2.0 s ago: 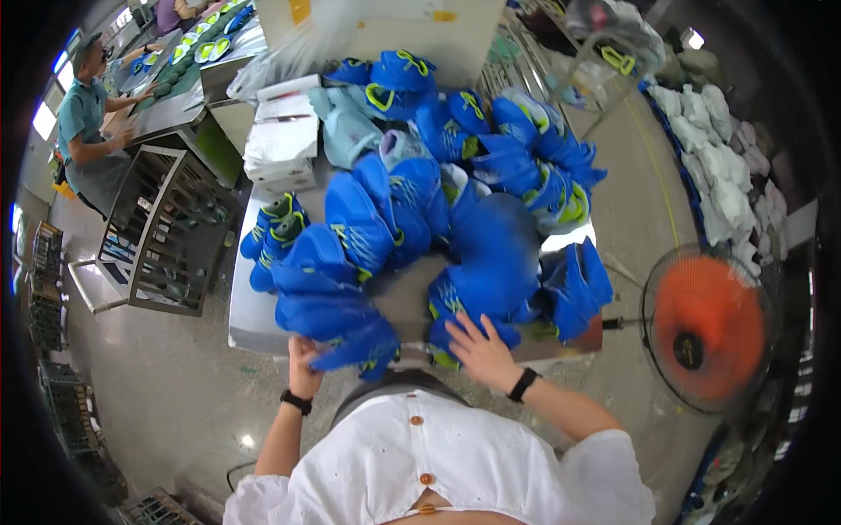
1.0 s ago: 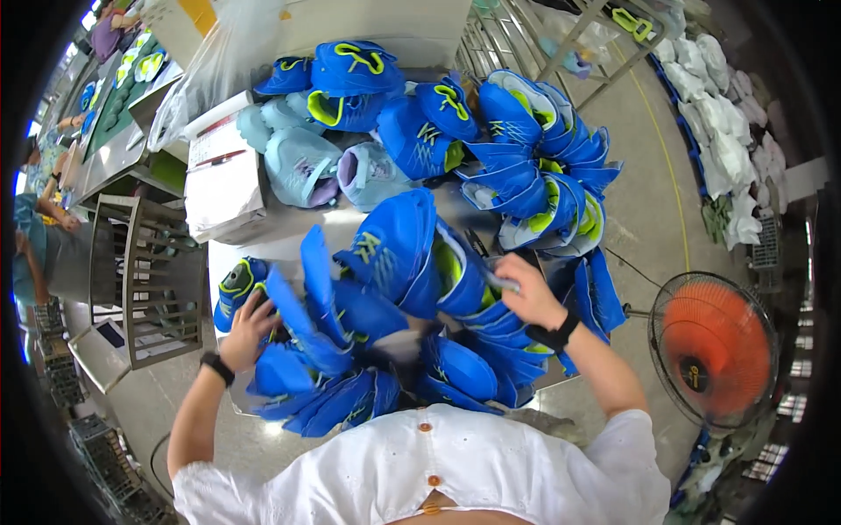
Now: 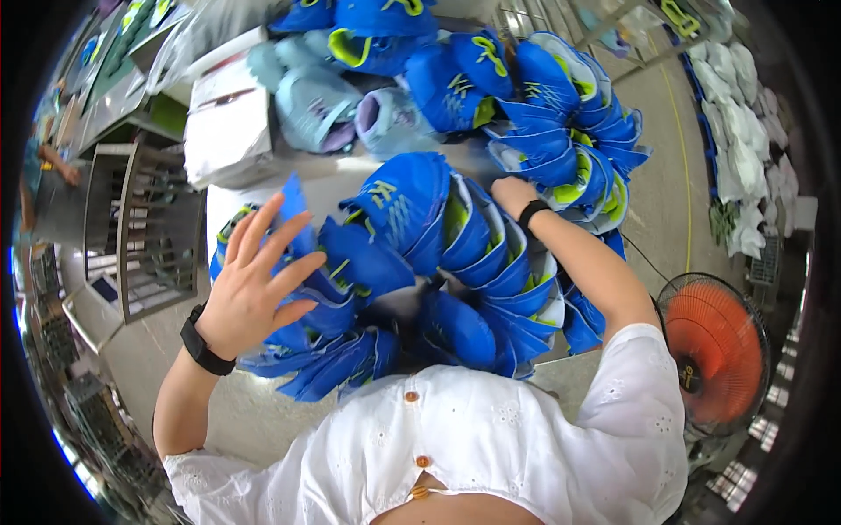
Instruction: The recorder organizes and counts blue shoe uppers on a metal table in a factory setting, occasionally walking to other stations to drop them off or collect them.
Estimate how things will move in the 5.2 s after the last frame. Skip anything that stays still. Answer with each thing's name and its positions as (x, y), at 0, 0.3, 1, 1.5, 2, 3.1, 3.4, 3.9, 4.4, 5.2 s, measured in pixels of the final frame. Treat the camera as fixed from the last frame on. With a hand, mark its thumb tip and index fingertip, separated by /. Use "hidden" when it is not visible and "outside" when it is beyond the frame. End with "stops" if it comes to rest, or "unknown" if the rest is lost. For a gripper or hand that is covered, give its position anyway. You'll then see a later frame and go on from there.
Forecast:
strung stack of blue shoe uppers: (497, 269) (497, 269) (503, 253) (495, 257) (496, 254) (496, 226) (512, 251) (513, 257) (522, 249) (522, 246)
strung stack of blue shoe uppers: (322, 302) (322, 302) (301, 295) (301, 293) (294, 274) (285, 261) (300, 259) (305, 267) (305, 267) (321, 270)
small black thread snips: (514, 205) (527, 204) (464, 329) (420, 332) (473, 373) (499, 367) (506, 365) (520, 375) (549, 417) (473, 311)
long white binding string: hidden hidden (420, 336) (409, 331) (443, 366) (450, 357) (497, 352) (505, 364) hidden hidden
left hand: (304, 304)/(311, 264) (326, 421)/(340, 404) (331, 379)/(338, 364) (383, 373)/(379, 359) (406, 332)/(404, 320) (403, 350)/(413, 343) (385, 373)/(401, 367) (489, 343)/(510, 334) (484, 351)/(504, 339) (373, 169)/(389, 157)
right hand: (498, 193)/(501, 193) (500, 220)/(512, 215) (460, 331)/(466, 327) (422, 335)/(424, 317) (464, 377)/(468, 383) (495, 348)/(497, 342) (495, 363)/(496, 358) (509, 377)/(509, 380) (545, 413)/(544, 412) (436, 225)/(419, 195)

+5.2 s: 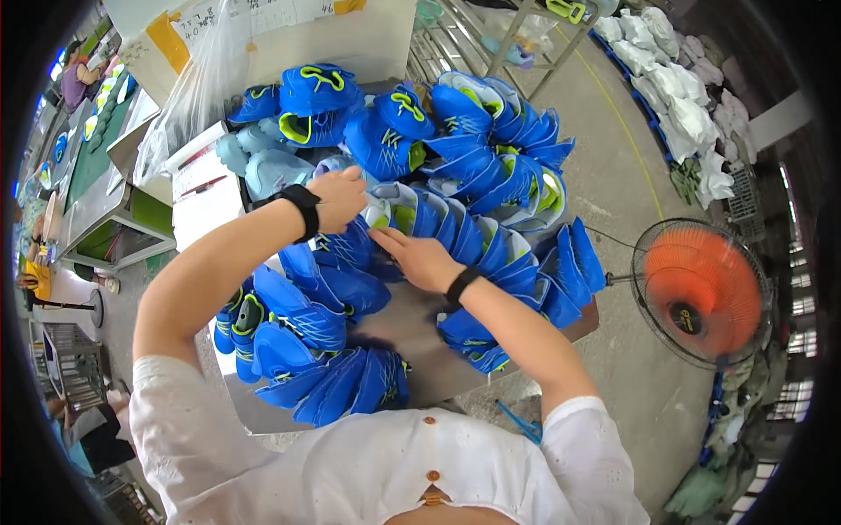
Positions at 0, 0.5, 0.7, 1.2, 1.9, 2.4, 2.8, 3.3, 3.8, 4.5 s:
strung stack of blue shoe uppers: (480, 256) (461, 243) (460, 266) (446, 271) (477, 261) (470, 257) (452, 216) (127, 408) (93, 411) (74, 390)
strung stack of blue shoe uppers: (313, 322) (298, 335) (293, 340) (295, 342) (300, 335) stops
small black thread snips: (454, 326) (336, 222) hidden hidden hidden (488, 371) (722, 427) hidden hidden hidden
long white binding string: hidden hidden hidden hidden (391, 155) (338, 118) hidden hidden (102, 439) hidden
left hand: (337, 221)/(349, 209) (291, 242)/(296, 248) (289, 244)/(294, 250) (286, 231)/(295, 234) (362, 194)/(384, 183) (417, 176)/(394, 180) unknown
right hand: (399, 256)/(379, 234) (338, 228)/(335, 227) (379, 183)/(374, 183) (359, 182)/(347, 179) (507, 393)/(503, 387) (472, 366)/(479, 361) (723, 401)/(733, 386) unknown

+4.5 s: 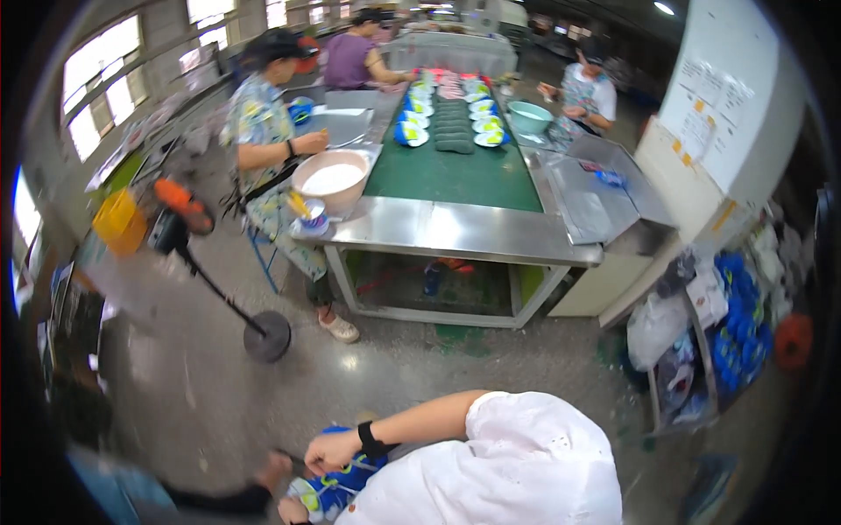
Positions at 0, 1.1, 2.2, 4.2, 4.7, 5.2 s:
strung stack of blue shoe uppers: (339, 483) (127, 345) (161, 259) hidden (281, 63) (259, 108)
long white binding string: hidden (139, 351) (144, 256) hidden (276, 52) (261, 108)
left hand: (287, 476)/(289, 480) (142, 349)/(145, 353) (152, 260)/(151, 263) unknown
right hand: (328, 473)/(323, 476) (123, 334)/(122, 333) (200, 233)/(203, 236) (331, 111)/(341, 110) (282, 75)/(290, 70) (251, 117)/(256, 116)

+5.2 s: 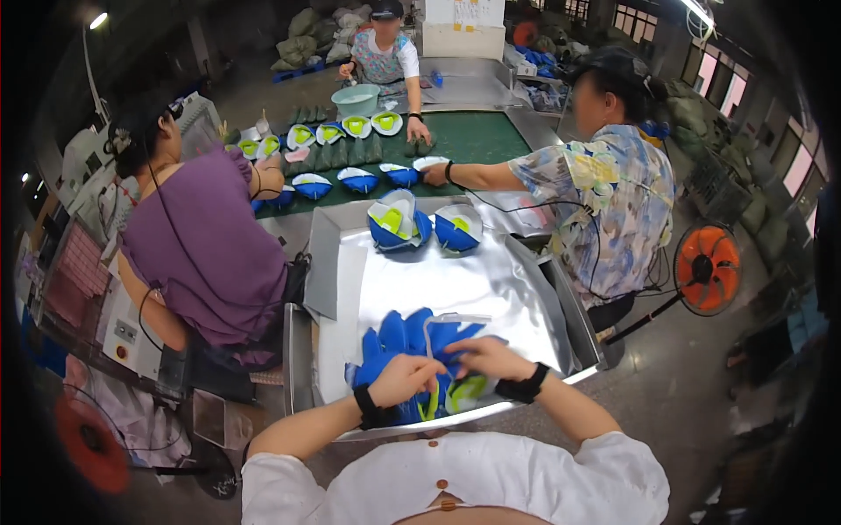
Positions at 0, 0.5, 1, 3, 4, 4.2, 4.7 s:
strung stack of blue shoe uppers: (414, 357) (389, 311) (359, 287) (378, 339) (510, 326) (493, 318) (463, 336)
small black thread snips: hidden (415, 332) (379, 302) (582, 292) hidden hidden hidden
long white binding string: (440, 323) (366, 288) (337, 255) (551, 304) (676, 514) outside hidden
left hand: (434, 366)/(442, 375) (386, 299)/(402, 305) (359, 267)/(375, 272) (292, 348)/(290, 347) (484, 355)/(487, 350) (470, 318)/(470, 313) (491, 327)/(492, 317)
right hand: (465, 353)/(451, 345) (402, 334)/(404, 327) (362, 310)/(361, 298) (566, 288)/(564, 299) unknown

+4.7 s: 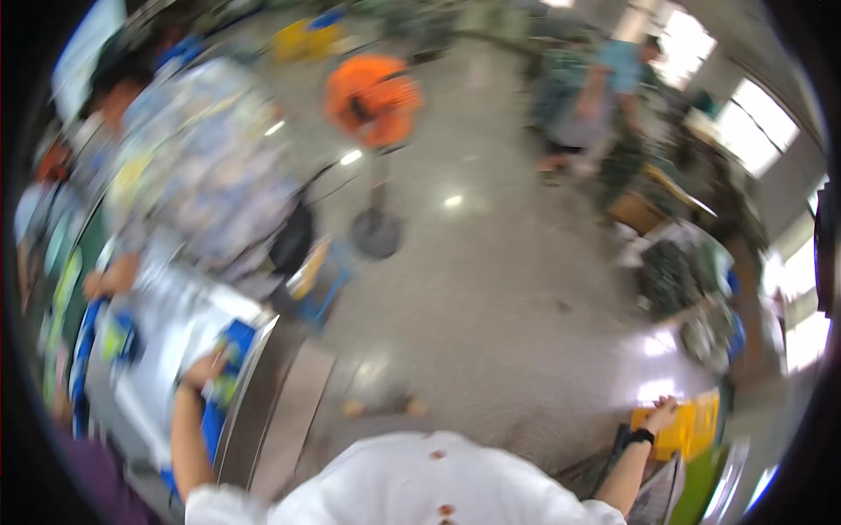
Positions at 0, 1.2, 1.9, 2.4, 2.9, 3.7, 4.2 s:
strung stack of blue shoe uppers: (221, 387) (99, 207) stops
small black thread snips: hidden (525, 310) (506, 183) (441, 108) (395, 63) (315, 28) hidden
long white binding string: hidden (489, 287) (489, 169) (463, 100) (404, 63) hidden hidden
left hand: (228, 358)/(227, 343) (445, 338)/(462, 307) (486, 146)/(487, 154) (460, 73)/(464, 79) (378, 53)/(387, 59) (290, 101)/(286, 106) (232, 94)/(221, 99)
right hand: (675, 398)/(668, 397) (510, 308)/(505, 314) (500, 182)/(499, 188) (467, 122)/(469, 127) (392, 62)/(391, 67) (312, 28)/(310, 32) (272, 42)/(269, 45)

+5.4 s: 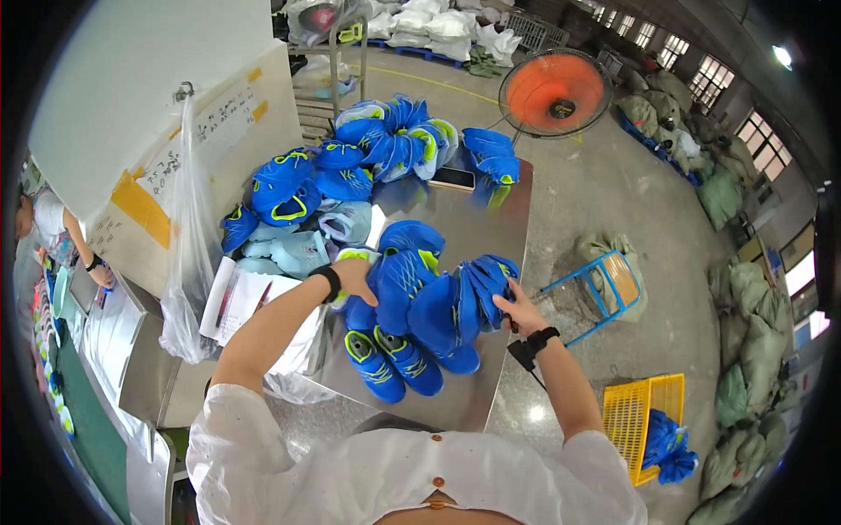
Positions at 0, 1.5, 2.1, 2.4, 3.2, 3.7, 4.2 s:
strung stack of blue shoe uppers: (427, 295) (102, 383) (134, 344) (121, 328) stops
small black thread snips: (509, 297) hidden hidden hidden (335, 182) (191, 331) (253, 357)
long white binding string: hidden (137, 466) (91, 401) (76, 372) (204, 455) (192, 416) (184, 374)
single blue shoe upper: (411, 240) (411, 240) (411, 240) (416, 235) (294, 232) (148, 417) (83, 369)
left hand: (373, 301)/(366, 275) (106, 449)/(98, 437) (122, 377)/(124, 372) (85, 383)/(82, 375) (224, 463)/(216, 449) (161, 420)/(162, 415) (189, 366)/(188, 354)
right hand: (496, 297)/(507, 281) (137, 400)/(108, 373) (200, 307)/(196, 309) (427, 239)/(432, 221) (324, 202)/(330, 209) (189, 342)/(186, 342) (244, 372)/(236, 365)

